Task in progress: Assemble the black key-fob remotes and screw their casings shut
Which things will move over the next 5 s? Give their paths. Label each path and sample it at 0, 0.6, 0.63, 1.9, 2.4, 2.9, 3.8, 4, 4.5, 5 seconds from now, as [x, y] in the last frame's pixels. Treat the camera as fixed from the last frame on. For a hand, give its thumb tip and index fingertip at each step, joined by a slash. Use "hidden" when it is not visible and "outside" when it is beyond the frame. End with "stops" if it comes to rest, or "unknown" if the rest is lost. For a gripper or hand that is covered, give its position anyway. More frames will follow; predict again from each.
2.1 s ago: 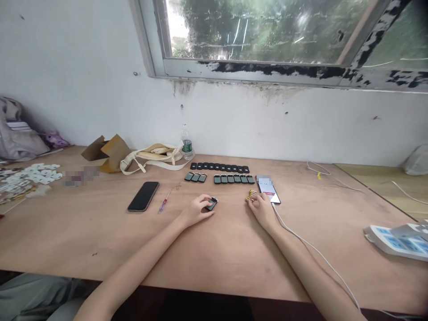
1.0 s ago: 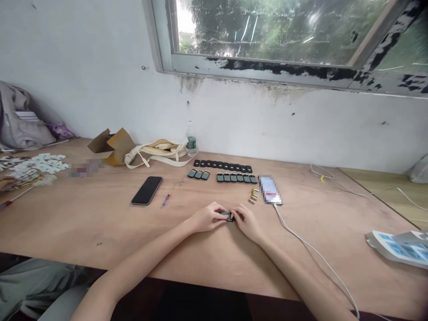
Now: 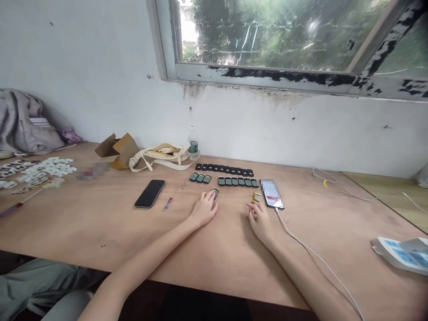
black key-fob remote: [215, 192] [215, 180] stops
black key-fob remote: [221, 181] [221, 181] [221, 181] [227, 209] [230, 212] [237, 222] [235, 222] [236, 222] [231, 221] [230, 220]
small yellow battery: hidden hidden hidden [253, 207] [247, 211] [242, 222] hidden hidden hidden hidden
left hand: [218, 203]/[218, 193] [217, 189]/[217, 180] [217, 189]/[217, 180] [223, 216]/[227, 213] [225, 217]/[230, 215] [232, 228]/[238, 228] [233, 227]/[238, 224] [233, 228]/[237, 224] [232, 227]/[232, 218] [232, 227]/[233, 220]
right hand: [252, 210]/[246, 205] [254, 209]/[250, 207] [254, 209]/[250, 207] [254, 208]/[253, 209] [248, 210]/[248, 208] [242, 214]/[240, 218] [240, 220]/[236, 223] [241, 221]/[235, 221] [236, 224]/[232, 221] [237, 225]/[231, 226]

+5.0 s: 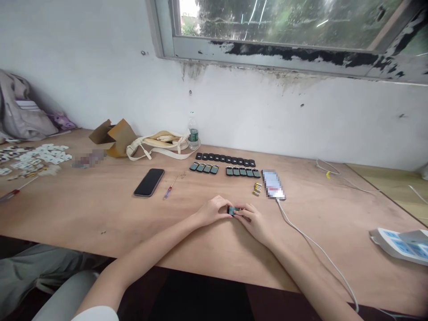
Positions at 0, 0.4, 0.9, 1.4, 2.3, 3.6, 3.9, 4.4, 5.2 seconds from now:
black key-fob remote: [231, 210] [234, 211] [235, 205] [235, 206] [222, 171] stops
black key-fob remote: [229, 171] [229, 171] [229, 171] [229, 171] [229, 171] [226, 199] [226, 202] stops
small yellow battery: [256, 193] [256, 193] [256, 193] [256, 193] [256, 193] [244, 193] [230, 200] hidden hidden
left hand: [233, 217]/[234, 210] [231, 216]/[231, 216] [228, 207]/[227, 208] [230, 212]/[232, 207] [224, 180]/[224, 174] [223, 206]/[227, 202] [223, 207]/[228, 205] [224, 208]/[230, 208] [225, 209]/[227, 198]
right hand: [237, 214]/[231, 216] [238, 216]/[231, 216] [243, 209]/[237, 200] [243, 209]/[237, 202] [243, 209]/[237, 204] [246, 194]/[243, 194] [233, 199]/[227, 201] [231, 201]/[225, 203] [229, 207]/[224, 198]

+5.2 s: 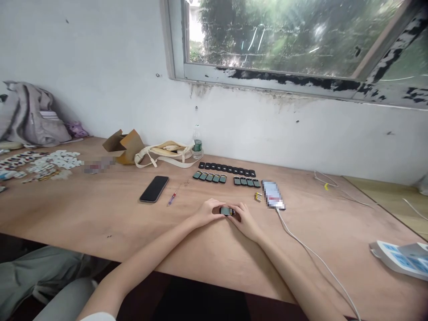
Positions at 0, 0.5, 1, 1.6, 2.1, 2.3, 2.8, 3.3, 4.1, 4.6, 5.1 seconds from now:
black key-fob remote: [227, 210] [228, 197] [230, 182] stops
black key-fob remote: [237, 181] [237, 181] [236, 181] [236, 190] [236, 193] [233, 202] [229, 209] [230, 213] [231, 213] [238, 195] [236, 181]
small yellow battery: [258, 199] [258, 199] [258, 199] [258, 199] [258, 198] [258, 198] [239, 208] [235, 213] hidden hidden hidden
left hand: [226, 216]/[228, 206] [227, 203]/[229, 198] [232, 189]/[231, 183] [232, 190]/[236, 185] [235, 200]/[237, 198] [231, 209]/[230, 208] [224, 214]/[228, 212] [227, 218]/[230, 217] [228, 217]/[232, 217] [238, 206]/[241, 198] [242, 189]/[242, 180]
right hand: [230, 215]/[226, 206] [239, 202]/[235, 197] [236, 192]/[234, 182] [243, 196]/[239, 189] [257, 200]/[256, 200] [256, 200]/[255, 203] [239, 203]/[236, 205] [236, 207]/[236, 207] [233, 209]/[233, 218] [245, 202]/[239, 202] [246, 203]/[240, 203]

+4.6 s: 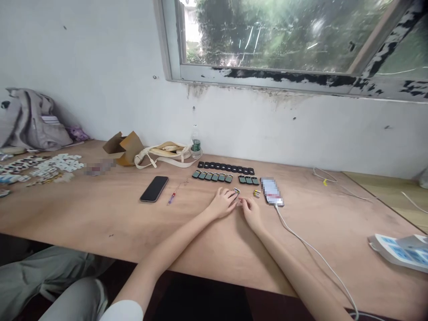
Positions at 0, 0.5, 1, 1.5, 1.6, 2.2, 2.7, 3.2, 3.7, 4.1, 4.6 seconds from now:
black key-fob remote: [236, 193] [234, 179] stops
black key-fob remote: [242, 179] [242, 179] [243, 190] [232, 212] [231, 212] stops
left hand: [236, 204]/[239, 196] [240, 187]/[240, 179] [243, 195]/[245, 193] [227, 218]/[232, 212] [227, 217]/[231, 207] [227, 215]/[229, 204] [226, 214]/[229, 203] [226, 214]/[230, 204] [227, 215]/[230, 205] stops
right hand: [243, 200]/[238, 199] [244, 200]/[239, 200] [264, 192]/[259, 192] [234, 214]/[227, 209] [232, 215]/[226, 208] [233, 210]/[228, 207] [232, 213]/[224, 211] [230, 214]/[223, 211] stops

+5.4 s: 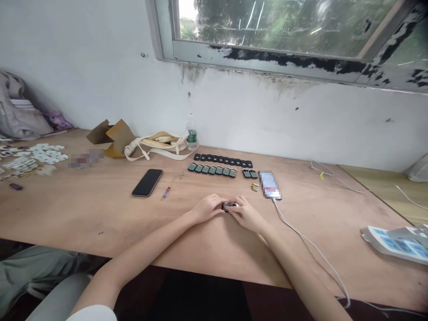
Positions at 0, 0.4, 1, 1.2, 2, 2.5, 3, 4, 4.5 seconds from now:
small yellow battery: [255, 185] [255, 185] [255, 185] [254, 186] [239, 194] [236, 200] [241, 196] [232, 204] hidden
left hand: [226, 211]/[229, 202] [228, 214]/[230, 208] [229, 212]/[228, 212] [229, 212]/[228, 212] stops
right hand: [231, 211]/[222, 211] [231, 211]/[223, 212] [258, 190]/[255, 190] [255, 192]/[252, 189] [240, 195]/[237, 192] [235, 197]/[234, 197] [243, 193]/[240, 193] [231, 199]/[233, 203] [230, 200]/[231, 207]

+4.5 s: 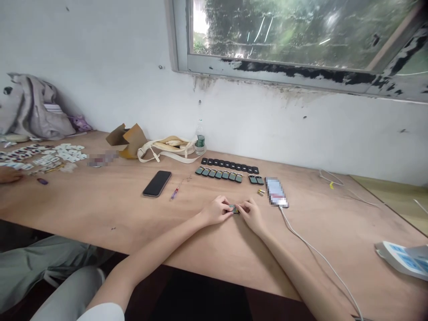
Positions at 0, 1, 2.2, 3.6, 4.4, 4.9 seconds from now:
black key-fob remote: [235, 210] [246, 181] stops
black key-fob remote: [253, 179] [253, 179] [237, 207] [235, 209] [236, 210] [240, 211]
left hand: [233, 213]/[233, 213] [228, 206]/[235, 203] [224, 209]/[234, 202] [231, 214]/[235, 200] [235, 215]/[238, 211] [234, 214]/[237, 214]
right hand: [236, 205]/[237, 212] [249, 185]/[249, 173] [234, 209]/[240, 207] [239, 212]/[231, 210] [240, 213]/[231, 211] [260, 194]/[259, 194]

